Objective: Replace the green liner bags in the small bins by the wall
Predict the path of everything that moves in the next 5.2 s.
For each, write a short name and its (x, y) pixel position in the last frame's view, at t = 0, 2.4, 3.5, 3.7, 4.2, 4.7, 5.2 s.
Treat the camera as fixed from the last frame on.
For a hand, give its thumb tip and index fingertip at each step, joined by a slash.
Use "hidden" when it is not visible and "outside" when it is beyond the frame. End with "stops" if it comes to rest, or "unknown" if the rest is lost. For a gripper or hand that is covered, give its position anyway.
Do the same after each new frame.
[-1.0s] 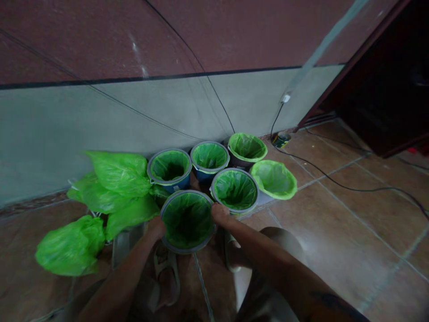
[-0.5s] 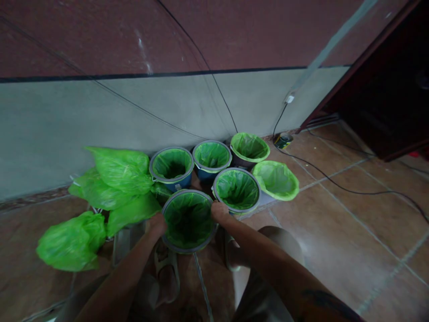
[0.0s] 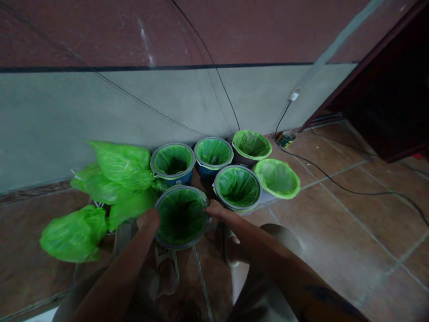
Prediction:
blue bin with green liner: (181, 218) (173, 223) (178, 227) (177, 228) (179, 233) (180, 238) (181, 246)
grey plastic bin rim ring: (180, 216) (168, 220) (170, 226) (169, 227) (173, 232) (174, 238) (176, 246)
left hand: (155, 216)/(155, 219) (189, 229)/(188, 231) (190, 216)/(186, 221) (190, 221)/(189, 223) (192, 240)/(191, 240) (199, 230)/(191, 235) (203, 233)/(204, 233)
right hand: (203, 211)/(203, 207) (193, 211)/(190, 210) unknown

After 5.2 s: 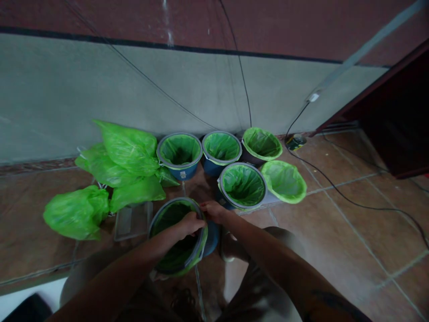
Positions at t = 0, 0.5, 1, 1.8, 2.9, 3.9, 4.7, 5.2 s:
blue bin with green liner: (182, 236) (178, 205) (173, 214) (172, 217) (174, 215) (178, 228) (190, 238) (193, 211)
grey plastic bin rim ring: (177, 236) (175, 202) (170, 214) (167, 218) (170, 215) (176, 228) (190, 237) (193, 210)
left hand: (205, 227)/(206, 227) (185, 226)/(190, 223) (195, 221)/(190, 220) (192, 208)/(192, 214) (196, 210)/(194, 211) (197, 256)/(194, 247) (187, 205)/(181, 207) unknown

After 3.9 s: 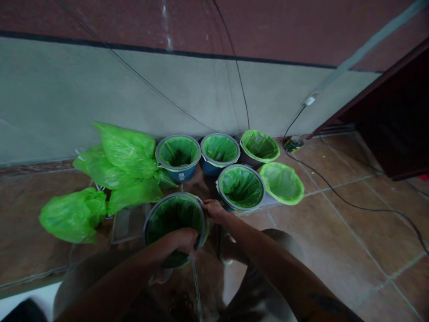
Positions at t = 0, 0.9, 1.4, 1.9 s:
blue bin with green liner: (176, 230) (188, 241) (191, 214) (193, 212)
grey plastic bin rim ring: (174, 230) (188, 240) (191, 213) (193, 211)
left hand: (195, 259)/(192, 249) (186, 207)/(179, 209) unknown
right hand: (197, 205)/(197, 205) (206, 212)/(203, 211) (216, 194)/(213, 194) (220, 190)/(220, 188)

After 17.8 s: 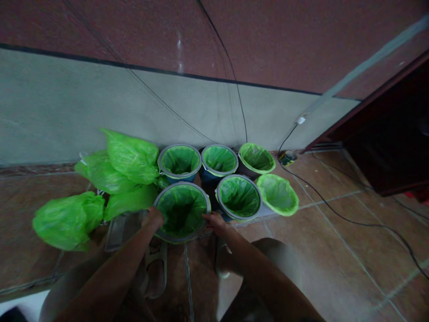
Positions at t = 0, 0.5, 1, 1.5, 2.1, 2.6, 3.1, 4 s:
blue bin with green liner: (182, 213) (176, 216) (169, 216) (167, 221) (169, 221) (175, 219) (179, 218) (186, 218)
grey plastic bin rim ring: (182, 212) (175, 216) (167, 216) (165, 220) (166, 219) (166, 217) (136, 200) (146, 205)
right hand: (202, 215)/(202, 214) (195, 217)/(196, 216) (184, 235)/(188, 232) (189, 230)/(188, 230) (192, 221)/(191, 224) (197, 218)/(197, 214) unknown

